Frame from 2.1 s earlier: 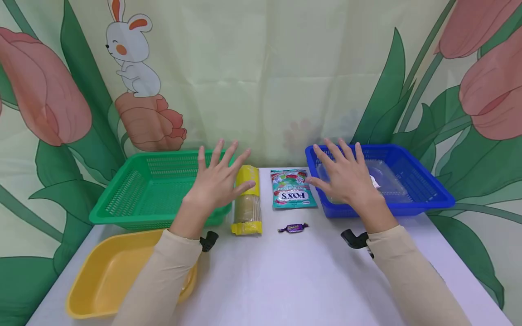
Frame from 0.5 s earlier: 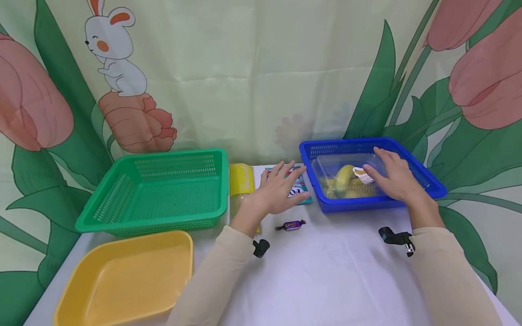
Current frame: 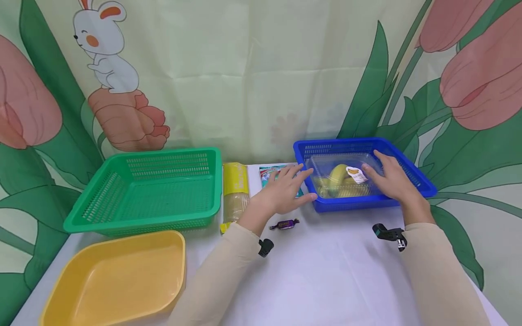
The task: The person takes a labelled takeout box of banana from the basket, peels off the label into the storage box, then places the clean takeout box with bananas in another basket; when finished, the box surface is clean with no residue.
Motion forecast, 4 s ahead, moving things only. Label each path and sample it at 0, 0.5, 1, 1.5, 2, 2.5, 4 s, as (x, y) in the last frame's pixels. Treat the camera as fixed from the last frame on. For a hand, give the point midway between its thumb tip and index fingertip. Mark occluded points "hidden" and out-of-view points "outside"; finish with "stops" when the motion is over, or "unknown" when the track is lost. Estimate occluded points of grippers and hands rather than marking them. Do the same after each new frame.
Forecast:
clear plastic takeout box of bananas: (346, 175) (346, 175) (347, 175) (356, 170) (361, 158) (346, 153) (285, 195)
white banana label sticker: (356, 175) (356, 175) (356, 174) (357, 169) (365, 156) (357, 153) (293, 195)
left hand: (318, 183) (324, 189) (321, 185) (322, 183) (317, 182) (298, 170) (244, 188)
right hand: (374, 157) (373, 160) (375, 159) (389, 150) (405, 136) (394, 136) (325, 176)

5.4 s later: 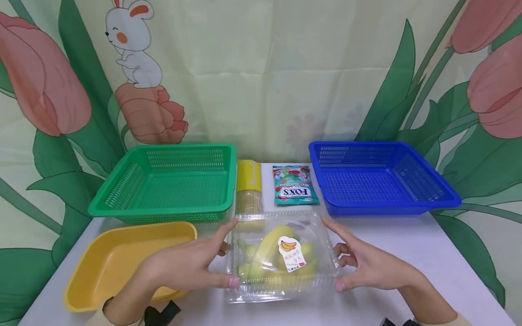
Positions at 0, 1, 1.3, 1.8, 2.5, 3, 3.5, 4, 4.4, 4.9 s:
left hand: (239, 248) (238, 248) (238, 247) (242, 246) (279, 246) (292, 263) (293, 269) (294, 268) (291, 264) (288, 258)
right hand: (332, 250) (317, 246) stops

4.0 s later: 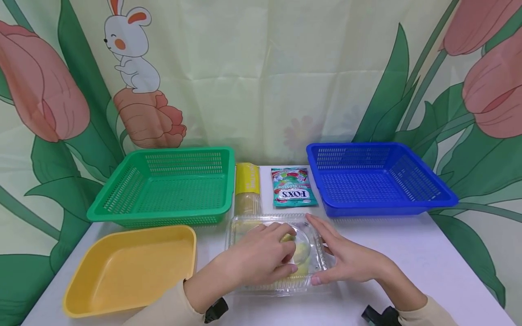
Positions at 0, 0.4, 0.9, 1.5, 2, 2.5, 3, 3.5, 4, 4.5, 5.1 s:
white banana label sticker: (287, 259) (287, 256) (288, 252) (265, 218) (237, 203) (204, 208) (168, 232) (158, 248) (158, 260) stops
left hand: (293, 269) (290, 265) (287, 259) (272, 233) (235, 213) (202, 216) (164, 238) (156, 253) (157, 265) (158, 269) (162, 268)

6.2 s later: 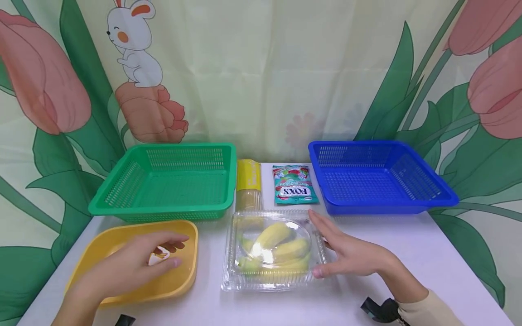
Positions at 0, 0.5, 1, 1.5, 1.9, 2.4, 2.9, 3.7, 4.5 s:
clear plastic takeout box of bananas: (273, 250) (273, 250) (275, 248) (275, 248) (275, 248) (277, 249) (277, 242) (240, 193) (196, 164)
left hand: (188, 251) (228, 247) (245, 259) (244, 255) (245, 254) (245, 255) (239, 249) (196, 199) (161, 169)
right hand: (315, 239) (315, 241) (320, 245) (318, 251) (316, 249) (319, 250) (325, 244) (287, 195) (236, 167)

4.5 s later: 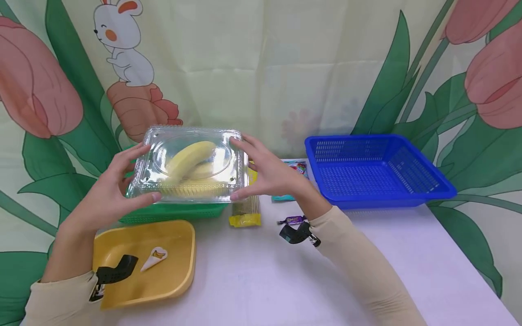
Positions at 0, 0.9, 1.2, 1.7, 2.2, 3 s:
clear plastic takeout box of bananas: (191, 165) (169, 174) (172, 178) (177, 180) (179, 183) (180, 183)
left hand: (154, 171) (142, 179) (147, 184) (151, 185) stops
right hand: (232, 167) (203, 172) (205, 173) (207, 177) stops

